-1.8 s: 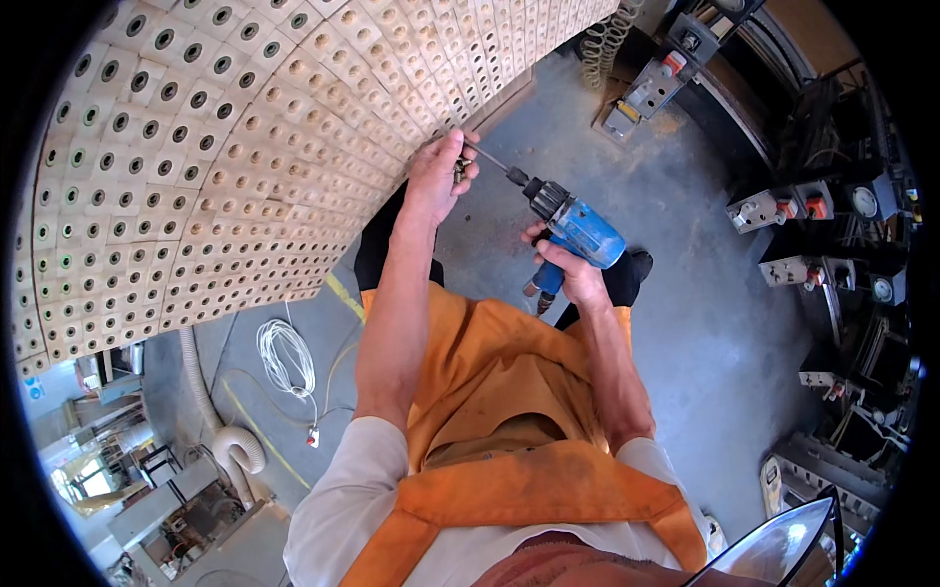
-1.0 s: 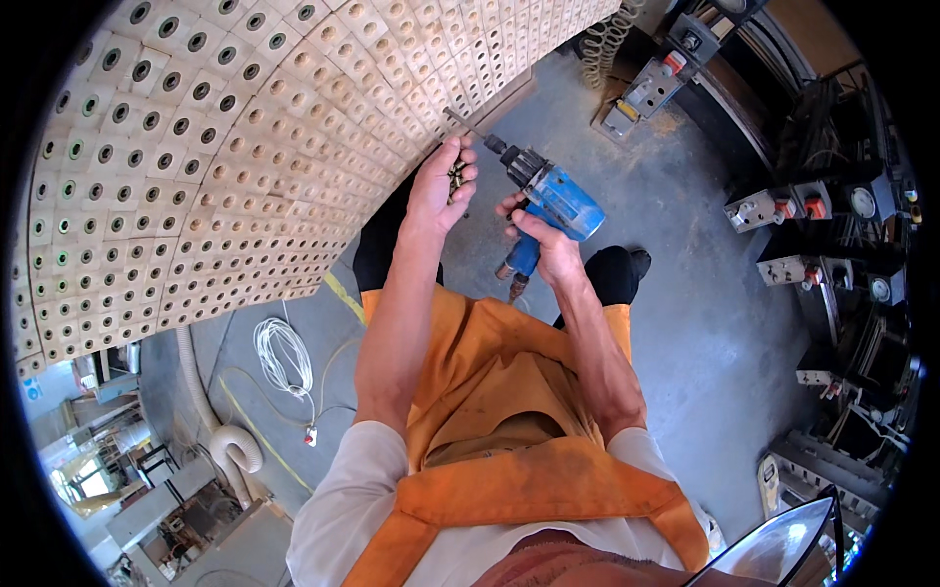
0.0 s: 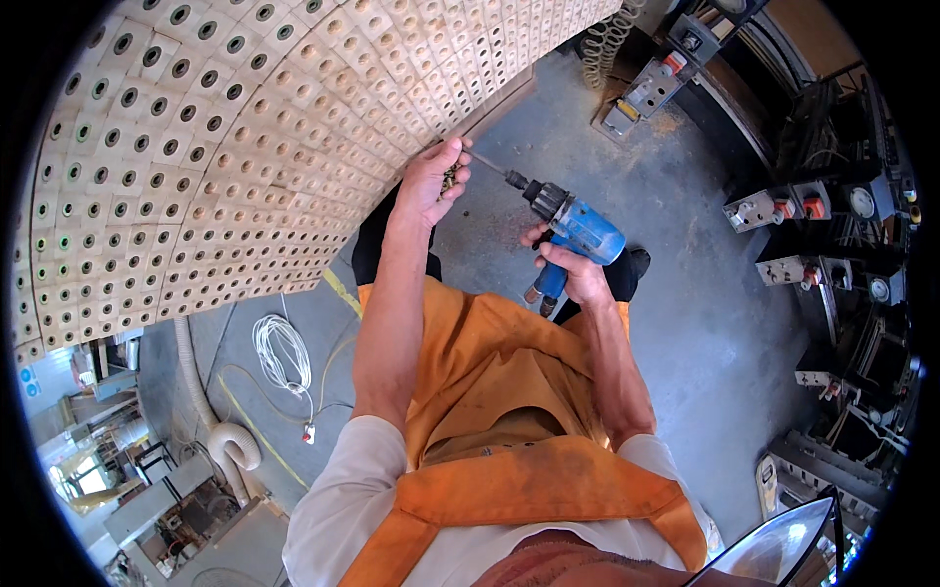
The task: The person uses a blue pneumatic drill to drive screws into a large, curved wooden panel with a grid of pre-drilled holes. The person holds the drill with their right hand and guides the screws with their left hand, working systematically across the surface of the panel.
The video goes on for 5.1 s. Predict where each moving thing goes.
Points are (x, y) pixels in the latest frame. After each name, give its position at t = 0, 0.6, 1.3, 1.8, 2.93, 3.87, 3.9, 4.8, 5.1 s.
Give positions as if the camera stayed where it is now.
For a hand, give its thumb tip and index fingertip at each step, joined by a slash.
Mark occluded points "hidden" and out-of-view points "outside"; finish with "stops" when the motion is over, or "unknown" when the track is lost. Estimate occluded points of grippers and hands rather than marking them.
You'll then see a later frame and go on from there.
blue pneumatic drill: (576, 225) (545, 206) (556, 222) (566, 224) (536, 196) (559, 204) (557, 199) (553, 184) (559, 208)
handful of brass screws: (448, 179) (444, 167) (440, 171) (450, 167) (446, 175) (447, 147) (445, 145) (430, 193) (418, 176)
left hand: (454, 138)/(468, 145) (443, 135)/(459, 130) (428, 133)/(451, 137) (445, 126)/(470, 132) (449, 144)/(459, 142) (446, 108)/(464, 107) (441, 105)/(460, 102) (434, 152)/(455, 154) (423, 134)/(436, 134)
right hand: (544, 245)/(539, 227) (510, 225)/(509, 208) (523, 240)/(520, 224) (530, 243)/(525, 225) (504, 221)/(500, 201) (524, 222)/(523, 206) (521, 216)/(520, 200) (519, 204)/(516, 187) (528, 229)/(523, 211)

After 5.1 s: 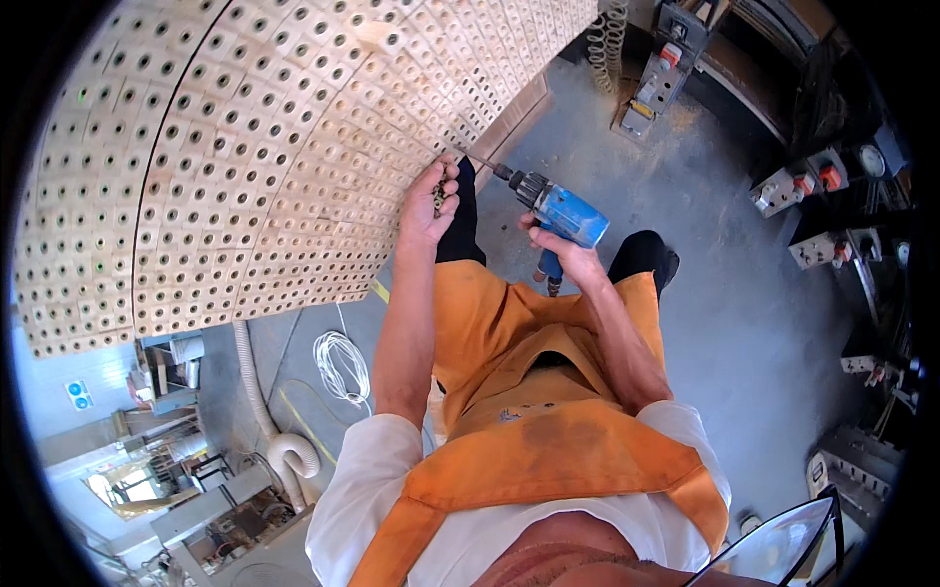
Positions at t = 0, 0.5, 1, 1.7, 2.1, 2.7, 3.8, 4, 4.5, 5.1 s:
blue pneumatic drill: (560, 210) (583, 212) (555, 184) (562, 196) (583, 211) (566, 177) (585, 200) (575, 188) (562, 164) (584, 188)
handful of brass screws: (438, 197) (471, 173) (465, 168) (454, 177) (474, 176) (472, 154) (468, 165) (469, 153) (471, 172) (450, 179)
left hand: (437, 161)/(448, 159) (473, 140)/(484, 150) (466, 138)/(477, 136) (451, 144)/(470, 146) (473, 137)/(485, 151) (462, 120)/(480, 118) (471, 127)/(482, 136) (464, 113)/(480, 112) (474, 140)/(486, 142) (451, 141)/(466, 140)
right hand: (534, 232)/(530, 217) (558, 233)/(554, 218) (527, 204)/(524, 190) (533, 217)/(530, 203) (558, 232)/(553, 219) (536, 196)/(535, 182) (559, 224)/(554, 208) (549, 207)/(545, 191) (533, 187)/(533, 172) (557, 210)/(555, 191)

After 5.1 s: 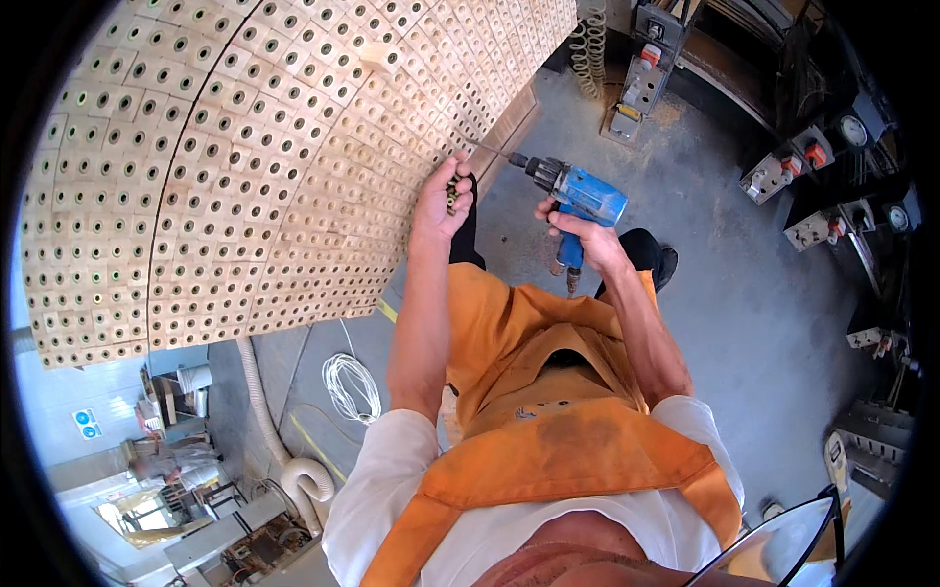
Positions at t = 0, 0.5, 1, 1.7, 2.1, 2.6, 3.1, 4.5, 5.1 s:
blue pneumatic drill: (579, 192) (589, 195) (592, 212) (553, 186) (550, 181) (573, 206) (578, 216) (543, 188) (571, 212)
handful of brass screws: (451, 194) (465, 193) (478, 192) (457, 174) (469, 218) (445, 206) (447, 202) (459, 223) (448, 199)
left hand: (449, 157)/(464, 156) (470, 142)/(485, 152) (472, 150)/(493, 152) (446, 141)/(460, 137) (466, 187)/(480, 187) (443, 168)/(451, 160) (453, 166)/(459, 176) (455, 195)/(468, 188) (441, 166)/(457, 172)
right hand: (554, 215)/(551, 198) (564, 223)/(560, 208) (565, 231)/(560, 220) (528, 209)/(526, 198) (525, 204)/(521, 195) (548, 229)/(541, 220) (556, 246)/(548, 230) (519, 215)/(515, 202) (546, 241)/(541, 223)

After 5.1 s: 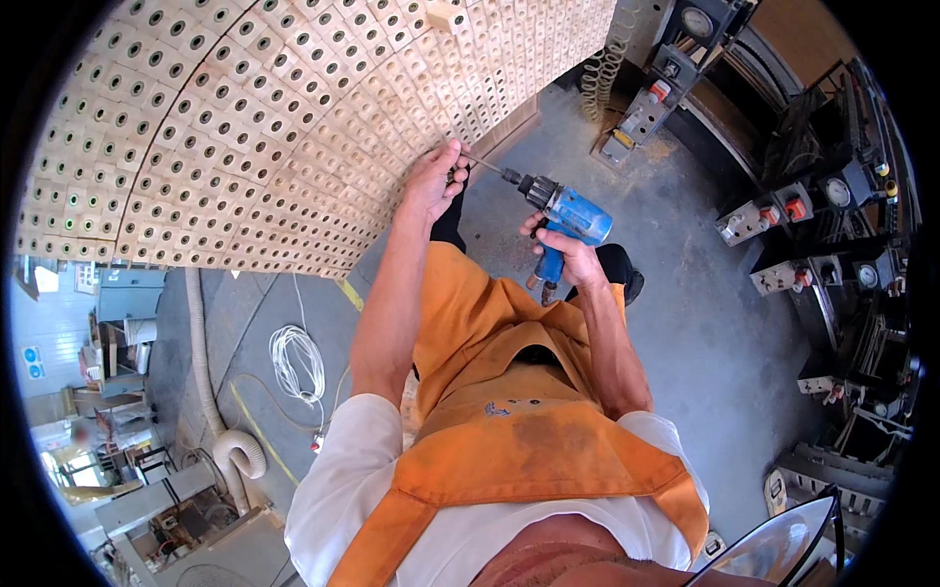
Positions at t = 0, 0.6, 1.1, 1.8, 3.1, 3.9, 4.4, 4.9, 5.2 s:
blue pneumatic drill: (568, 210) (537, 194) (531, 193) (560, 211) (532, 187) (556, 197) (544, 177) (543, 173) (560, 192)
handful of brass screws: (451, 175) (453, 179) (452, 198) (445, 171) (450, 197) (457, 149) (453, 187) (459, 207) (445, 173)
left hand: (453, 141)/(466, 151) (452, 151)/(465, 150) (454, 172)/(467, 168) (454, 137)/(461, 145) (453, 167)/(468, 168) (456, 118)/(471, 122) (456, 160)/(466, 162) (464, 175)/(476, 184) (445, 140)/(457, 145)
right hand: (540, 232)/(537, 216) (506, 213)/(507, 200) (503, 213)/(502, 201) (533, 233)/(531, 218) (502, 210)/(500, 199) (526, 216)/(524, 202) (515, 196)/(514, 184) (514, 194)/(512, 182) (532, 215)/(530, 200)

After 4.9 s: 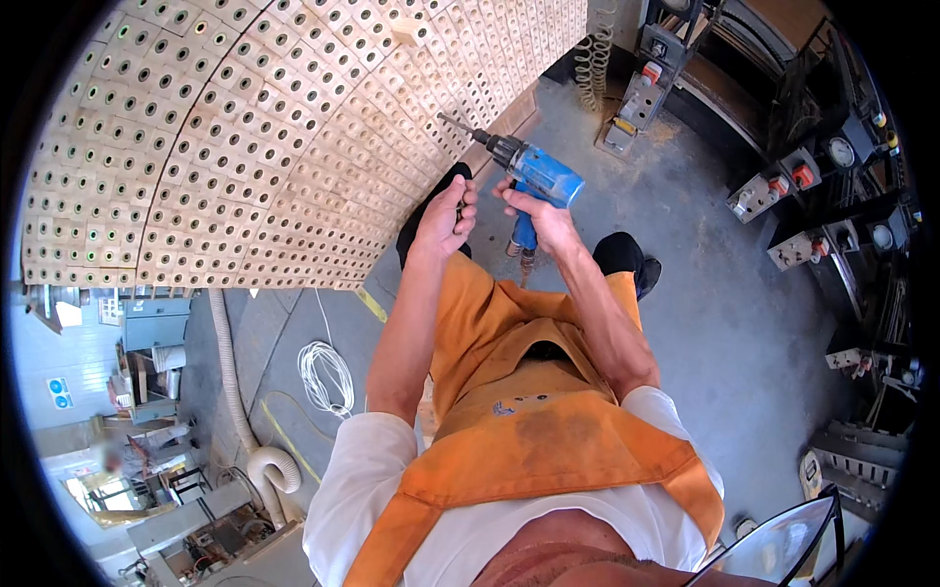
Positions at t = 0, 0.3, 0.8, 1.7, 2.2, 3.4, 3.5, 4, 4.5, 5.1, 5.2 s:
blue pneumatic drill: (535, 169) (554, 185) (579, 195) (545, 160) (574, 181) (553, 147) (555, 150) (590, 184) (586, 201) (579, 128) (580, 127)
handful of brass screws: (460, 211) (442, 179) (459, 169) (471, 184) (454, 161) (485, 198) (481, 195) (465, 162) (489, 151) (481, 117) (480, 123)
left hand: (460, 180)/(473, 187) (437, 148)/(450, 152) (458, 134)/(470, 140) (474, 156)/(485, 156) (452, 126)/(466, 132) (489, 169)/(502, 170) (487, 165)/(497, 166) (468, 129)/(480, 136) (488, 120)/(499, 134) (482, 85)/(489, 87) (484, 91)/(492, 93)
right hand: (509, 193)/(507, 181) (528, 210)/(525, 196) (553, 221)/(548, 204) (518, 183)/(515, 171) (551, 206)/(545, 190) (528, 169)/(524, 159) (531, 171)/(529, 159) (565, 210)/(560, 194) (561, 219)/(559, 206) (551, 149)/(550, 138) (551, 149)/(550, 137)

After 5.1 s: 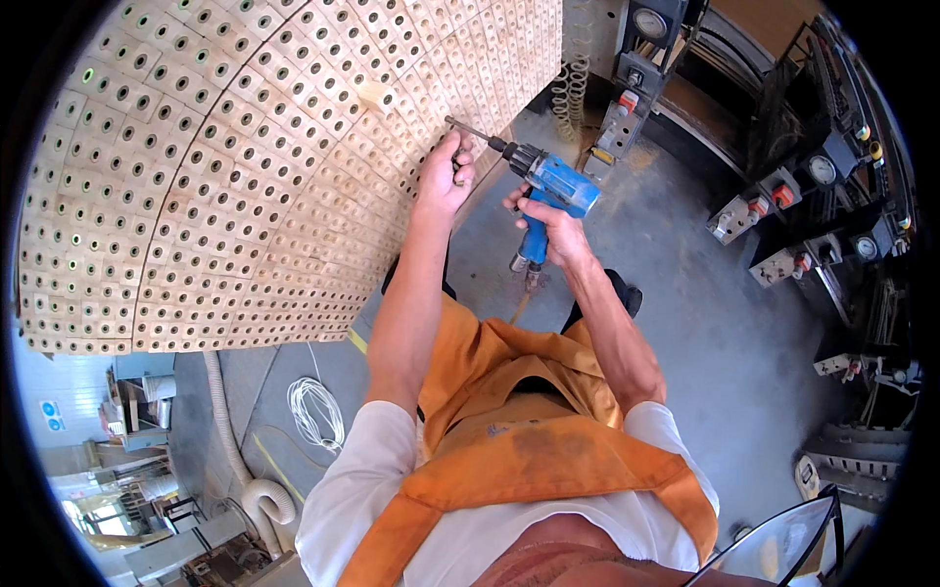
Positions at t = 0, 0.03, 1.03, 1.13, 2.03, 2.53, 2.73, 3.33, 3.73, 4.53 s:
blue pneumatic drill: (552, 178) (553, 177) (563, 190) (573, 198) (549, 166) (558, 176) (579, 193) (549, 157) (546, 153) (585, 189)
handful of brass screws: (455, 167) (455, 173) (439, 202) (443, 202) (474, 202) (449, 191) hidden hidden hidden hidden
left hand: (455, 134)/(463, 135) (458, 140)/(466, 141) (442, 166)/(454, 165) (443, 150)/(456, 152) (477, 174)/(489, 177) (451, 156)/(464, 159) (442, 136)/(459, 142) (437, 108)/(456, 106) (483, 176)/(499, 184) (456, 115)/(471, 124)
right hand: (524, 201)/(523, 189) (524, 201)/(523, 188) (537, 217)/(533, 201) (548, 226)/(542, 210) (521, 191)/(517, 180) (532, 203)/(528, 188) (553, 222)/(546, 205) (520, 186)/(520, 171) (519, 183)/(515, 171) (558, 217)/(552, 199)

